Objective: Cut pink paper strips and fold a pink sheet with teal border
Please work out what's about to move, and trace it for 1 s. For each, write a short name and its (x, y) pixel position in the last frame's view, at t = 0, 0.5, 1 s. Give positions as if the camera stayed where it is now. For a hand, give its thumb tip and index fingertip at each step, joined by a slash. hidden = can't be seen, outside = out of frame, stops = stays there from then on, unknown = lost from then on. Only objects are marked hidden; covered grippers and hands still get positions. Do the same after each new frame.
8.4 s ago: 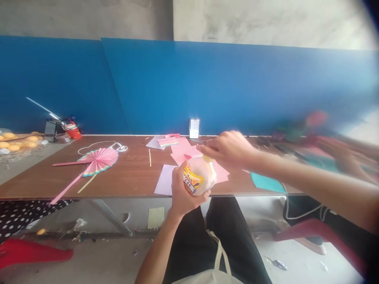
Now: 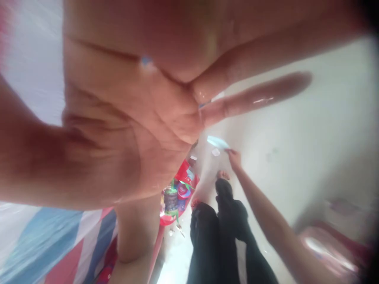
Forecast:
light blue paper sheet: (218, 143) outside hidden
right hand: (226, 152)/(224, 150) outside unknown

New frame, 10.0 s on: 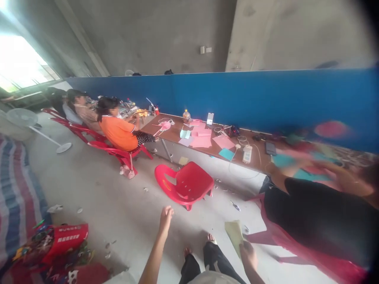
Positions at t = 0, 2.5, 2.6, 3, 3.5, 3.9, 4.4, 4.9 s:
pale green paper sheet: (235, 236) (189, 133) (188, 134) (185, 136) stops
left hand: (169, 211)/(169, 210) (192, 137)/(191, 137) (190, 136)/(190, 136) (187, 140)/(187, 138) stops
right hand: (241, 246)/(239, 244) (222, 150)/(221, 151) (215, 145)/(214, 144) (191, 130)/(191, 127) (192, 131)/(193, 129) (189, 131)/(188, 130) (191, 128)/(191, 128) (189, 131)/(188, 131)

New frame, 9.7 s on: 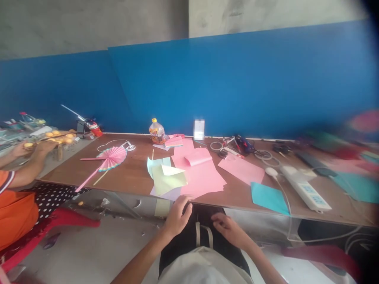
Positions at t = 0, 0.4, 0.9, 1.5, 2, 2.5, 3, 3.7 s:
pale green paper sheet: (168, 179) (160, 170) (149, 168) stops
folded pink paper sheet: (197, 157) (197, 157) (197, 156) (196, 159) (198, 155) (199, 152) (195, 147) (195, 147)
left hand: (190, 204)/(195, 198) (172, 183)/(172, 175) (180, 163)/(181, 160) (185, 164)/(183, 156) (196, 150)/(194, 148) (193, 146)/(192, 152) (189, 142)/(187, 148) (189, 144)/(187, 148)
right hand: (217, 221)/(213, 221) (208, 167)/(204, 167) (206, 156)/(207, 151) (206, 157)/(206, 159) (205, 150)/(205, 152) (209, 141)/(206, 143) (201, 134)/(202, 133) (204, 130)/(204, 129)

